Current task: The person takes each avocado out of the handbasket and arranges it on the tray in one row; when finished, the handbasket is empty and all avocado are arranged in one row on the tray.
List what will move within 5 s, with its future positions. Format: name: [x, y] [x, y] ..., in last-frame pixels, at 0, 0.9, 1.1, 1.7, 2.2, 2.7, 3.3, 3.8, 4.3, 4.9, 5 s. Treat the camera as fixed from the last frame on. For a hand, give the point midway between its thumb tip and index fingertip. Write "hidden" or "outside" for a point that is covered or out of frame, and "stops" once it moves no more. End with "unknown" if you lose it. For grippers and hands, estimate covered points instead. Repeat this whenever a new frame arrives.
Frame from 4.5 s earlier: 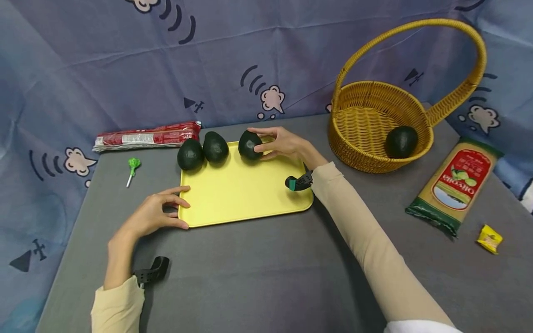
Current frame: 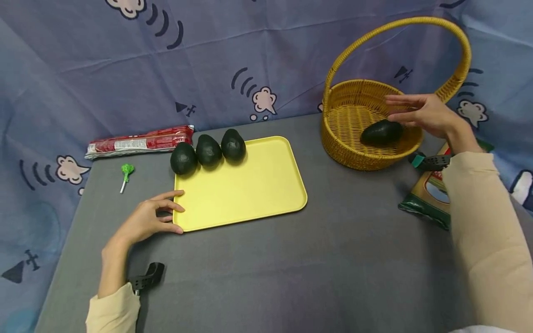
dark green avocado: [381, 133] [365, 142] [366, 136] [368, 128] [366, 129] [361, 128] [332, 138] [300, 154] [279, 150] [270, 145] [268, 143]
right hand: [395, 111] [373, 135] [375, 127] [379, 120] [379, 122] [375, 124] [345, 131] [312, 148] [290, 146] [281, 139] [279, 138]

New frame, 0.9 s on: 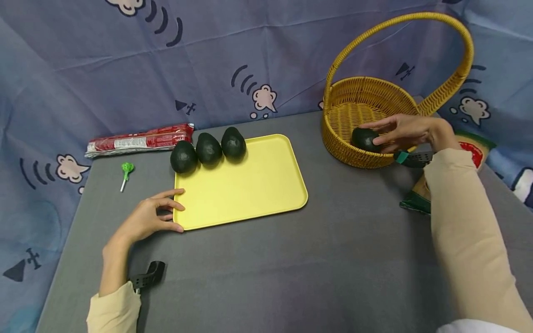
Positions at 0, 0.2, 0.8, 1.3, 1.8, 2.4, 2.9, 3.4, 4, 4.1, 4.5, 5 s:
dark green avocado: [366, 140] [367, 134] [369, 126] [367, 127] [363, 126] [332, 136] [300, 152] [280, 149] [270, 143] [268, 141] [266, 139] hidden
right hand: [374, 133] [376, 125] [380, 118] [380, 120] [376, 121] [346, 129] [312, 146] [291, 144] [282, 137] stops

